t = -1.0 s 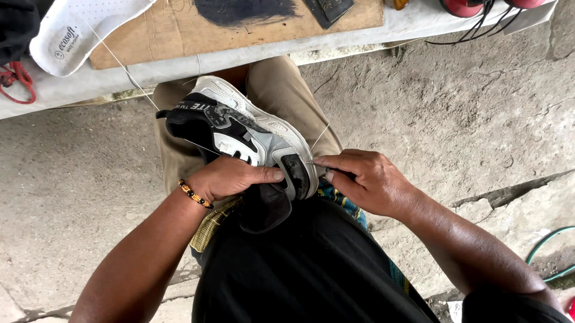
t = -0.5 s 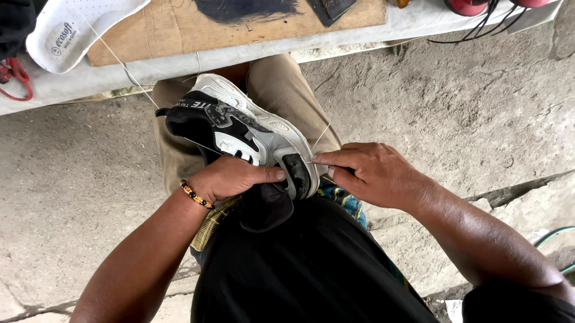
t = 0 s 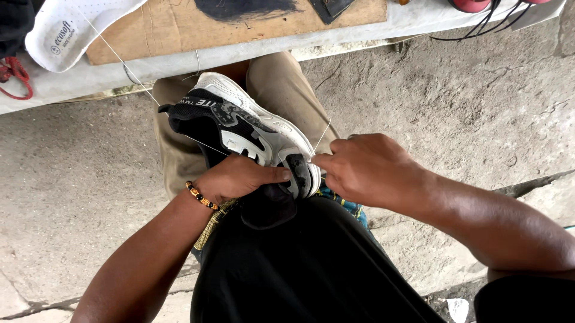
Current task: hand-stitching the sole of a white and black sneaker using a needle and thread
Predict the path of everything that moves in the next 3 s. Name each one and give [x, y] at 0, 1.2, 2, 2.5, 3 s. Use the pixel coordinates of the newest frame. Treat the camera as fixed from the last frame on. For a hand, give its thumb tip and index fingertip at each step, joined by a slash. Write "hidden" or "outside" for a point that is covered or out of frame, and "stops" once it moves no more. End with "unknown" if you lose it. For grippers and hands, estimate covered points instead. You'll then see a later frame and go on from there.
stitching awl needle: [315, 164] [320, 161] [313, 164] [311, 164] [323, 151]
left hand: [291, 167]/[276, 177] [287, 175]/[269, 171] [284, 165]/[275, 172] [298, 162]/[271, 171] [265, 166]/[244, 177]
right hand: [329, 170]/[324, 169] [326, 162]/[312, 159] [312, 163]/[308, 163] [309, 166]/[310, 163] [322, 156]/[319, 147]

